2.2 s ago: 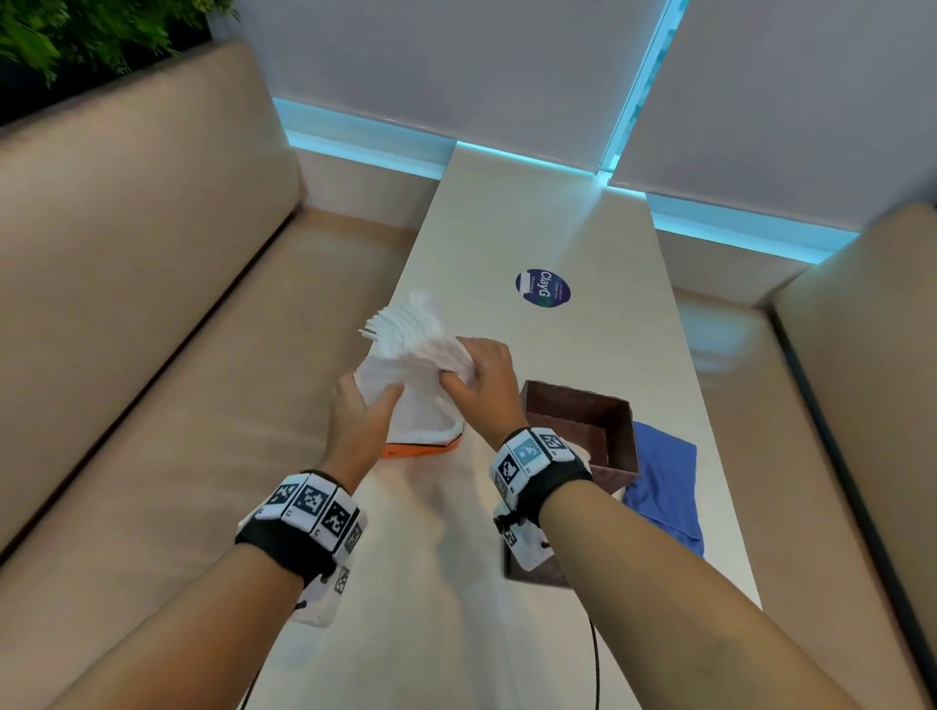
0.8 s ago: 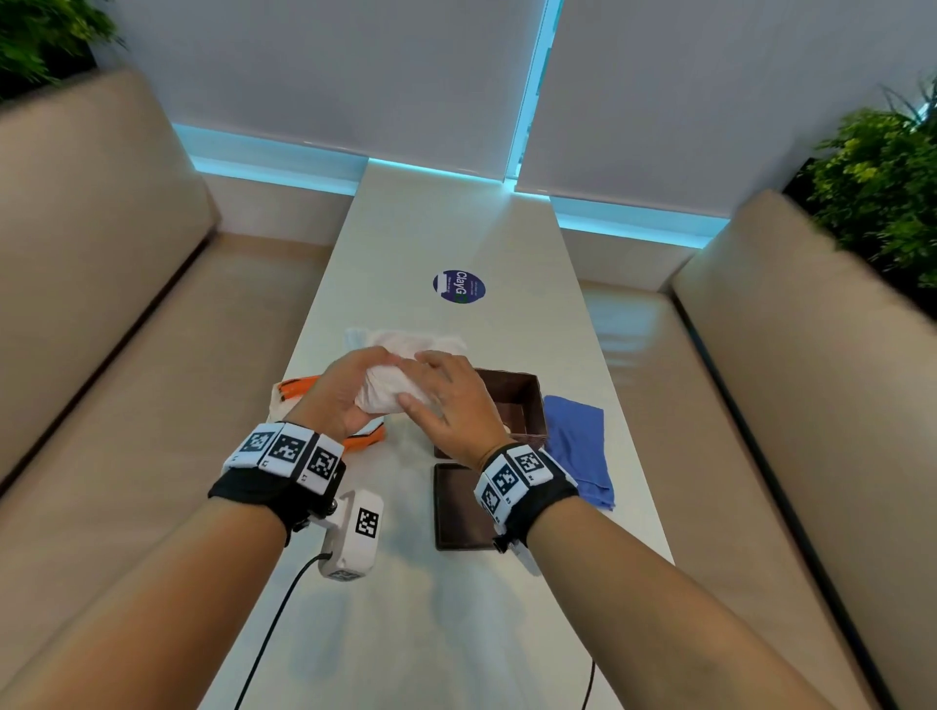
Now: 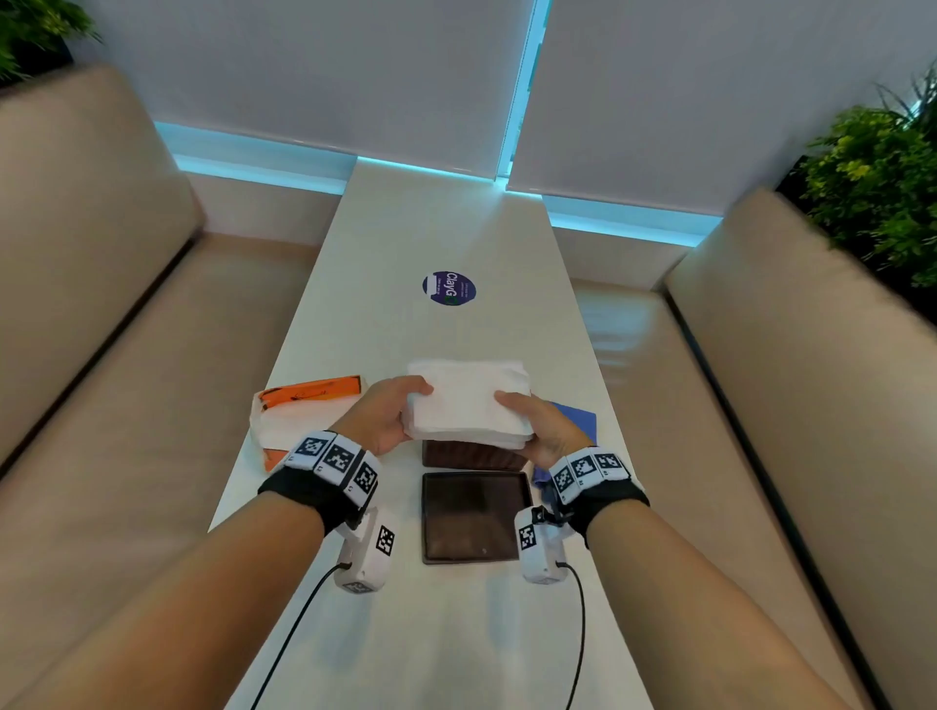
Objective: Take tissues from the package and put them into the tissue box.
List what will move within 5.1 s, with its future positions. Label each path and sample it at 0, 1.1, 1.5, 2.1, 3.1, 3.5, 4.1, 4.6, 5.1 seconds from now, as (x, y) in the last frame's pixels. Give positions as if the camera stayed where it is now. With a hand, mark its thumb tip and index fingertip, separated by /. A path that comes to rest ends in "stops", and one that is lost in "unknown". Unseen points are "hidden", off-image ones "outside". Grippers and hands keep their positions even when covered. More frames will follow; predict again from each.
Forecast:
white tissue stack: (299, 422) (299, 422) (299, 422) (299, 422) hidden hidden (333, 444) (314, 403) (397, 343)
orange tissue package: (305, 416) (305, 416) (305, 416) (305, 416) hidden hidden (330, 444) (322, 456) (317, 439)

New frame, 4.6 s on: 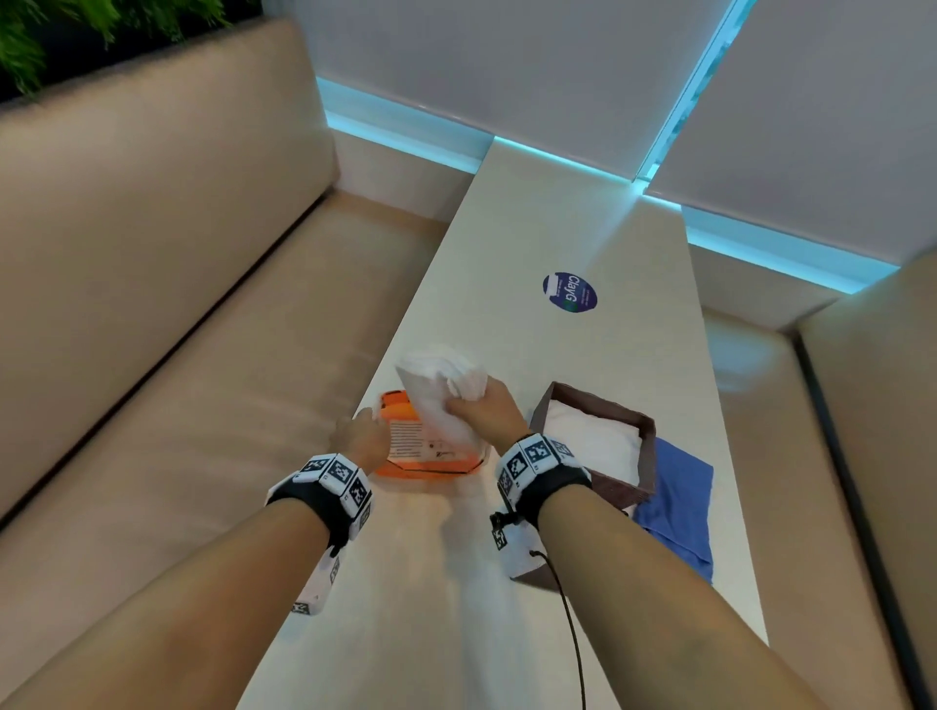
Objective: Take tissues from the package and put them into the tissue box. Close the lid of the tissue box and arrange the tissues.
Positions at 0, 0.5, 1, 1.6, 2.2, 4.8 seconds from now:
white tissue stack: (439, 392) (540, 353) (569, 402) (611, 424) (606, 433) (599, 449)
left hand: (377, 415)/(369, 425) (507, 364)/(529, 369) (566, 417)/(563, 393) (570, 418)/(566, 396) (580, 431)/(563, 386) unknown
right hand: (446, 403)/(445, 389) (544, 367)/(540, 340) (600, 388)/(591, 384) (647, 430)/(668, 410) (645, 446)/(644, 412) unknown

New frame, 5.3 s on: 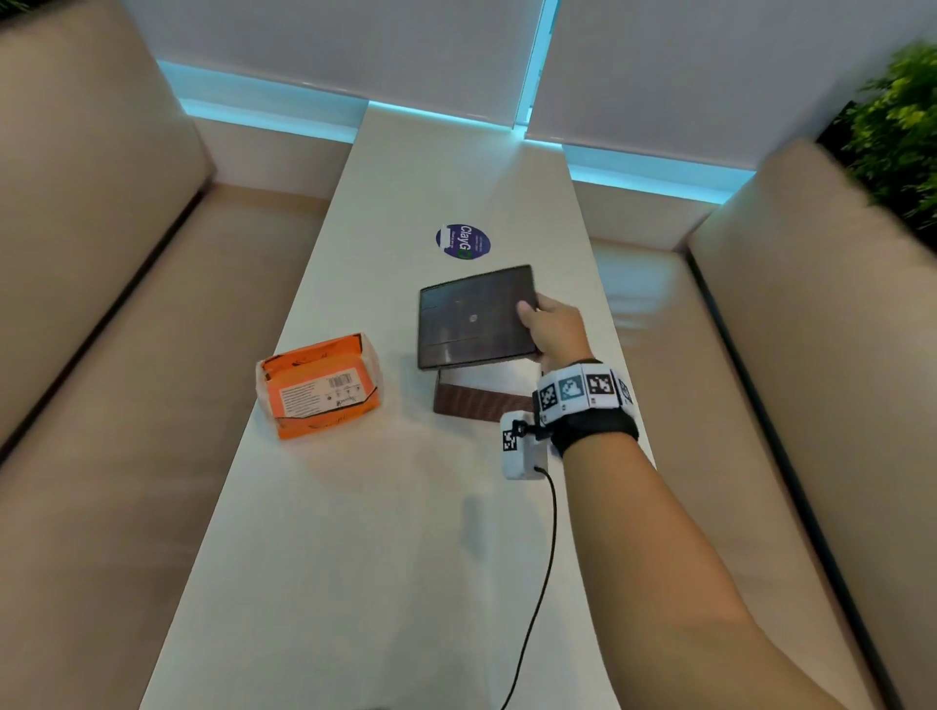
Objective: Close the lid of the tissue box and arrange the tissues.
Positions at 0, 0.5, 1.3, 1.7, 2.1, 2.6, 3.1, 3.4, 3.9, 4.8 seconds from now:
flat dark brown box lid: hidden hidden (494, 349) (494, 357) (496, 354) (490, 356) (487, 359) (489, 360) (488, 372) hidden

